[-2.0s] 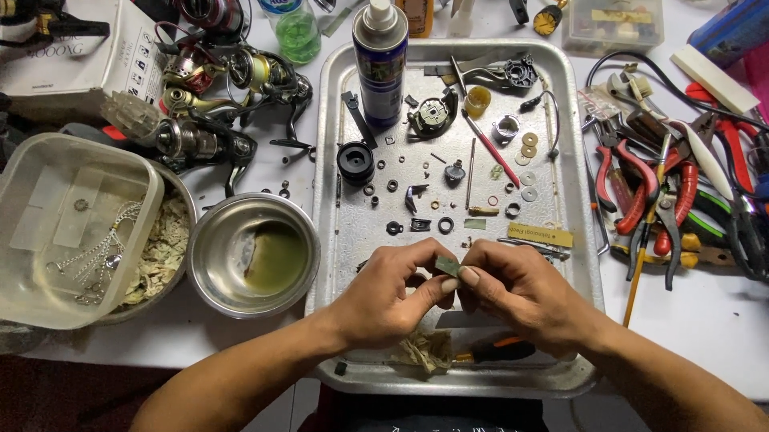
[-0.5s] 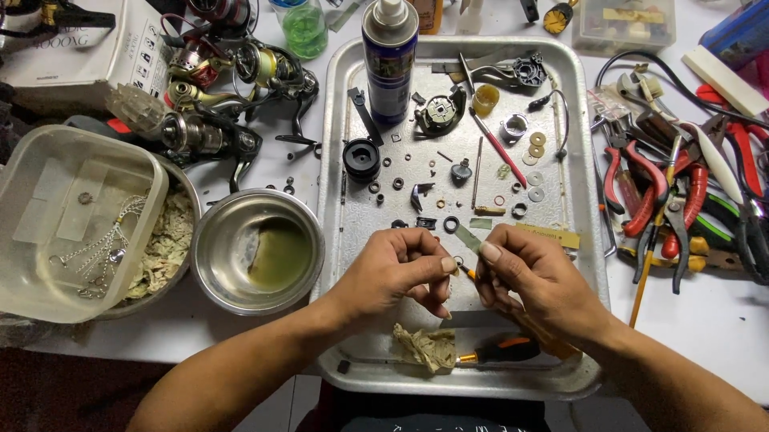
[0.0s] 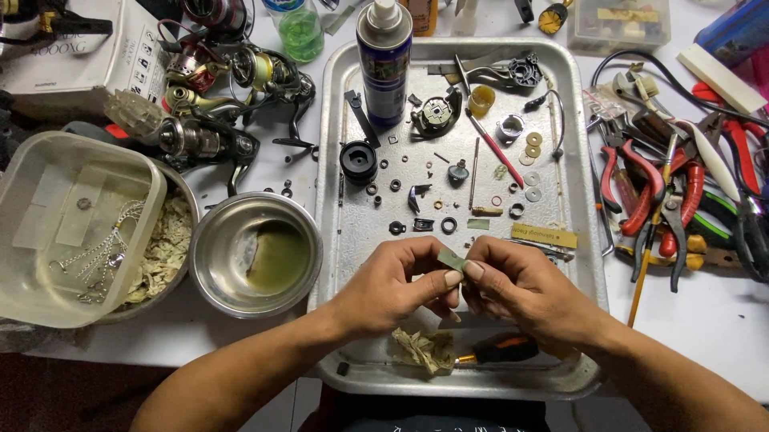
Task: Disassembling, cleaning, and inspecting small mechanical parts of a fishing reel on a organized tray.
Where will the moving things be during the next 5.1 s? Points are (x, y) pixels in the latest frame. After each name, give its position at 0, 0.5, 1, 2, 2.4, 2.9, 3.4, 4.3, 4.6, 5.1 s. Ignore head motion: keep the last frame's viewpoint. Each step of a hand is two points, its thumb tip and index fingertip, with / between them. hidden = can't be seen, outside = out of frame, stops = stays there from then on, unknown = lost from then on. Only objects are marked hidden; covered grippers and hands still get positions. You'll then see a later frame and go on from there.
small metal ring: hidden hidden hidden hidden hidden (464, 266) (461, 267) (452, 251) (450, 249) (463, 270)
short green-backed sandpaper piece: (452, 260) (447, 263) (447, 267) (449, 258) (450, 253) (471, 266) (475, 266) hidden hidden hidden
long dark sandpaper strip: (469, 320) (469, 320) (469, 320) (469, 320) (469, 320) (469, 320) (469, 320) (465, 320) (463, 319) (489, 249)
crumpled stained rag: (425, 350) (425, 350) (425, 350) (425, 350) (425, 350) (425, 350) (425, 350) (425, 350) (424, 339) (429, 333)
left hand: (460, 279)/(464, 278) (461, 280)/(471, 278) (462, 285)/(465, 284) (459, 276)/(466, 275) (455, 269)/(460, 266) (455, 272)/(458, 272) (455, 272)/(460, 269) (447, 257)/(448, 258) (446, 256)/(444, 257) (457, 276)/(456, 276)
right hand: (469, 262)/(469, 290) (462, 266)/(471, 293) (465, 272)/(493, 296) (464, 261)/(467, 294) (469, 255)/(475, 286) (472, 262)/(463, 271) (477, 269)/(456, 272) (467, 336)/(439, 316) (462, 313)/(459, 313) (492, 249)/(495, 270)

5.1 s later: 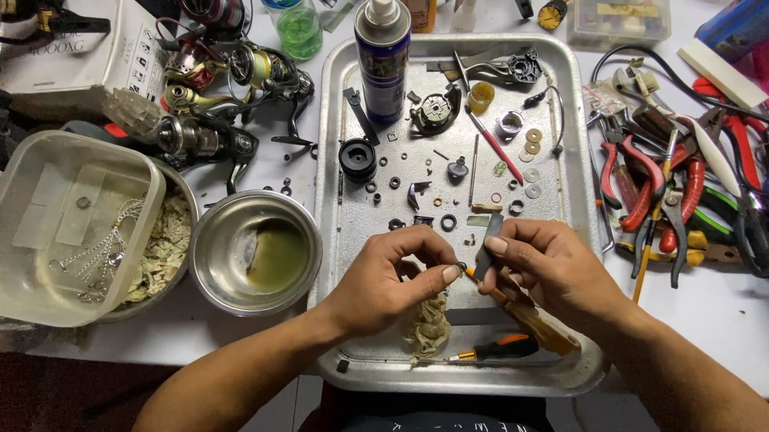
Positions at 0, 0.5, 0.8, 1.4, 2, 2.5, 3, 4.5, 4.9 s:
long dark sandpaper strip: (488, 246) (482, 248) (483, 294) (503, 312) (486, 312) (478, 302) stops
left hand: (455, 272)/(454, 272) (457, 279)/(460, 278) (459, 299)/(455, 300) (465, 303)/(459, 301) (456, 272)/(451, 278) (459, 277)/(459, 282) (462, 276)/(466, 272) (461, 277)/(461, 279) (461, 276)/(462, 280)
right hand: (490, 246)/(493, 267) (491, 250)/(487, 253) (496, 230)/(478, 285) (474, 285)/(486, 304) (472, 272)/(476, 288) (467, 269)/(472, 278) (468, 268)/(468, 285) (468, 265)/(475, 277) (466, 266)/(476, 279)

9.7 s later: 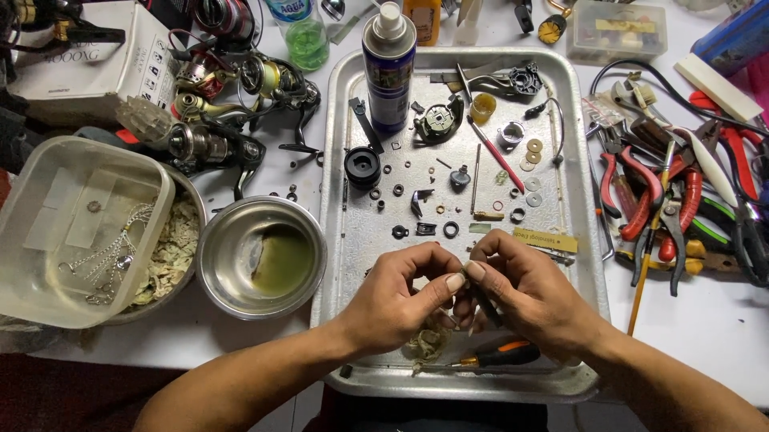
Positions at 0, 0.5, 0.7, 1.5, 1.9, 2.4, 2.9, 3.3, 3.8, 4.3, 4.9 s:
small metal ring: (465, 271) (462, 266) (455, 262) (465, 278) (464, 273) (466, 283) (467, 274) (467, 280) (470, 286) hidden hidden
long dark sandpaper strip: (485, 301) (492, 289) (487, 294) (498, 311) stops
left hand: (463, 280)/(465, 287) (459, 275)/(457, 280) (456, 270)/(448, 279) (463, 285)/(464, 286) (457, 276)/(460, 281) (463, 291)/(464, 298) (464, 277)/(467, 281) (464, 282)/(465, 289) (468, 293)/(468, 297) (465, 285)/(471, 289) (466, 282)/(468, 291)
right hand: (471, 268)/(477, 278) (487, 252)/(489, 263) (479, 259)/(480, 271) (470, 277)/(470, 286) (477, 273)/(471, 280) (472, 284)/(471, 292) (478, 273)/(474, 278) (478, 280)/(477, 289) (477, 277)/(477, 289) (474, 273)/(473, 284) (473, 274)/(481, 287)

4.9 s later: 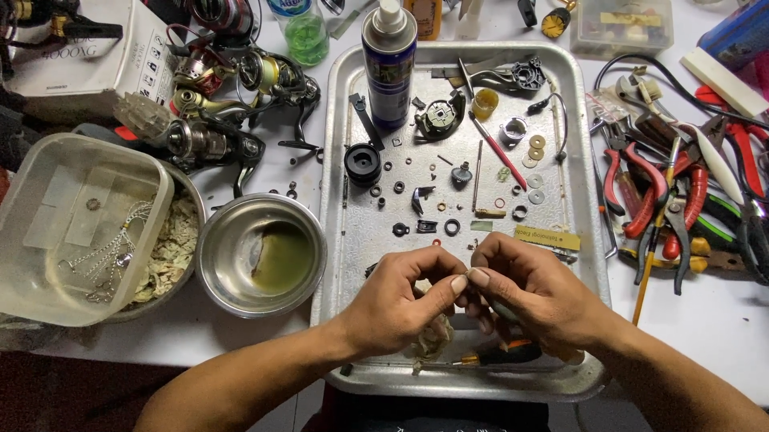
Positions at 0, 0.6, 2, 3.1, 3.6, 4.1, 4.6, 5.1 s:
small metal ring: hidden (465, 276) (466, 281) (469, 295) (469, 291) (471, 296) stops
long dark sandpaper strip: (503, 308) hidden (514, 285) hidden hidden hidden hidden hidden
left hand: (466, 280)/(467, 289) (462, 280)/(457, 293) (463, 281)/(457, 297) (463, 297)/(461, 307) (468, 292)/(462, 305) (471, 297)/(463, 310) (470, 296)/(469, 308) (470, 300)/(471, 308)
right hand: (473, 272)/(481, 285) (487, 280)/(484, 285) (478, 289)/(477, 281) (473, 299)/(482, 302) (473, 293)/(485, 298) (474, 298)/(488, 302) (477, 290)/(490, 293) (478, 295)/(495, 302)

